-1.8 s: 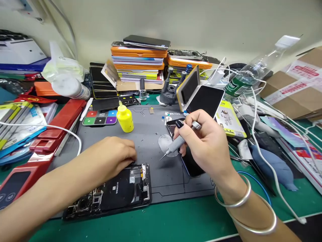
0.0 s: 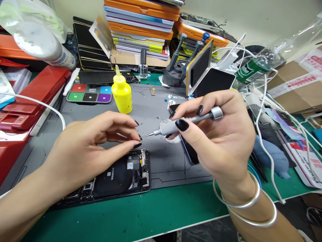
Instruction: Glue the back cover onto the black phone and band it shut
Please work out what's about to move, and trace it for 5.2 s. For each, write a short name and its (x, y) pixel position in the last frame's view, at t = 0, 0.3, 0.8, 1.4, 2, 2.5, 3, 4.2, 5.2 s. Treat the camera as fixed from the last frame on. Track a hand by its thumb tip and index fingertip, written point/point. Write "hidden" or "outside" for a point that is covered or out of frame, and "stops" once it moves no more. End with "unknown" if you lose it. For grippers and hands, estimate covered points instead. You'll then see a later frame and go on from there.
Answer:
black phone with back cover removed: (102, 179) (102, 179) (102, 179) (102, 179) (102, 179) (95, 179) (94, 176) (96, 174) (99, 173)
grey precision screwdriver: (180, 124) (174, 129) (156, 158) (151, 147) (153, 149) (148, 137) (143, 139) (136, 146) (137, 146)
left hand: (135, 138)/(136, 127) (135, 139)/(136, 129) (136, 151)/(134, 153) (128, 148)/(140, 141) (120, 151)/(139, 147) (143, 189)/(141, 162) (137, 181)/(137, 166) (138, 180)/(136, 166) (142, 183)/(137, 165)
right hand: (177, 119)/(203, 115) (168, 126)/(192, 121) (140, 152)/(153, 168) (153, 148)/(143, 153) (162, 151)/(142, 151) (142, 142)/(134, 136) (144, 140)/(135, 137) (136, 142)/(129, 147) (140, 143)/(128, 148)

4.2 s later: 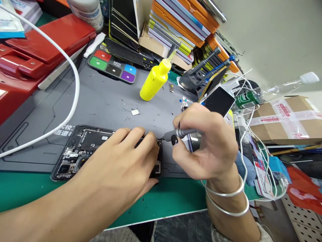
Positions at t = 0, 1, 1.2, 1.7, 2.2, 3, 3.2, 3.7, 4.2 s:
black phone with back cover removed: (107, 153) (108, 152) (107, 153) (109, 152) (108, 154) (116, 157) stops
grey precision screwdriver: (180, 133) (182, 133) (180, 133) (182, 134) (185, 134) (241, 128) (242, 128) (208, 119) (199, 118)
left hand: (152, 166)/(151, 153) (153, 170)/(151, 153) (152, 172)/(151, 153) (153, 171)/(153, 152) (154, 173)/(156, 150) (160, 113)/(153, 119) (160, 114)/(153, 119) (152, 116)/(148, 119) (155, 117)/(156, 114)
right hand: (174, 130)/(179, 132) (177, 132)/(181, 133) (174, 131)/(180, 132) (174, 127)/(185, 135) (172, 126)/(188, 132) (237, 120)/(252, 127) (238, 120)/(255, 126) (205, 117)/(215, 117) (197, 117)/(207, 116)

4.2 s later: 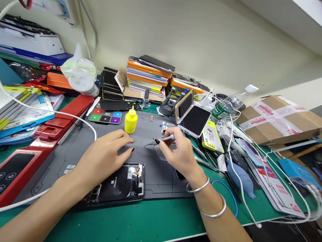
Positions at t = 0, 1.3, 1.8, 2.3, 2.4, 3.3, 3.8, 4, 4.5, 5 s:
grey precision screwdriver: (161, 141) (167, 144) (160, 146) (160, 146) (160, 146) (156, 159) (152, 160) (147, 160) stops
left hand: (131, 146)/(133, 143) (137, 145)/(136, 144) (134, 149)/(134, 146) (136, 152)/(135, 149) (136, 152)/(135, 149) (129, 164)/(144, 158) (131, 164)/(143, 164) (133, 178)/(135, 169) (129, 197)/(129, 172) (129, 178)/(132, 159)
right hand: (160, 140)/(166, 138) (167, 142)/(175, 140) (159, 146)/(167, 141) (158, 147)/(167, 142) (158, 147)/(167, 143) (156, 163)/(156, 158) (151, 162)/(148, 159) (142, 159)/(142, 154) (149, 155)/(148, 154) (149, 161)/(146, 160)

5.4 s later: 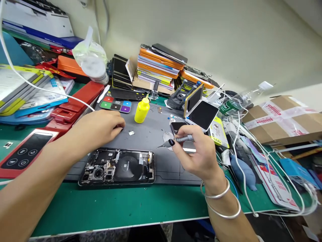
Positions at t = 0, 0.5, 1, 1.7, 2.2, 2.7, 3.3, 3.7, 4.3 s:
grey precision screwdriver: (176, 141) (166, 132) (187, 124) (187, 136) (184, 139) (184, 141) (174, 159) (169, 156) (166, 157)
left hand: (121, 126)/(122, 129) (142, 132)/(145, 131) (148, 129)/(149, 135) (155, 144)/(148, 137) (154, 145)/(149, 141) (153, 145)/(148, 140) (143, 162)/(154, 166) (138, 156)/(151, 161) (136, 154)/(149, 162)
right hand: (175, 139)/(179, 136) (168, 134)/(169, 131) (188, 125)/(194, 122) (187, 138)/(198, 133) (182, 144)/(193, 137) (182, 145)/(192, 139) (170, 163)/(171, 159) (166, 159)/(166, 156) (165, 164)/(162, 156)

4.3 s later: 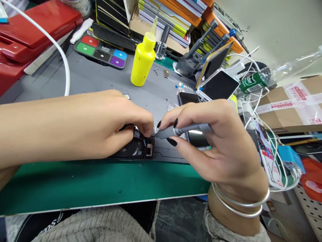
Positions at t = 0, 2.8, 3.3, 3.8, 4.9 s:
black phone with back cover removed: (112, 145) (120, 142) (119, 141) (112, 136) (112, 136)
grey precision screwdriver: (180, 130) (167, 124) (169, 123) (207, 111) (216, 110)
left hand: (132, 123)/(150, 136) (127, 141)/(134, 131) (128, 142)/(134, 133) (125, 152)/(152, 150) (131, 157)/(150, 153)
right hand: (174, 139)/(175, 127) (163, 122)/(162, 123) (156, 118)/(166, 121) (207, 103)/(214, 106) (214, 106)/(217, 106)

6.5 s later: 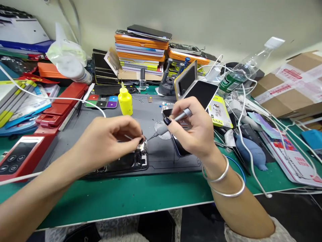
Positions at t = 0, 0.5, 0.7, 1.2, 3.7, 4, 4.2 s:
black phone with back cover removed: (113, 162) (113, 162) (113, 162) (113, 162) hidden (101, 160) (107, 162)
grey precision screwdriver: (169, 126) (165, 123) (166, 123) (163, 124) (143, 164) (142, 167) (146, 162)
left hand: (138, 141)/(139, 141) (139, 135)/(136, 127) (139, 134)/(136, 126) (138, 136)/(135, 128) unknown
right hand: (169, 121)/(175, 116) (162, 122)/(172, 117) (163, 120)/(173, 119) (162, 129)/(168, 122) (139, 164)/(138, 166) (137, 170)/(139, 174) (146, 158)/(144, 163)

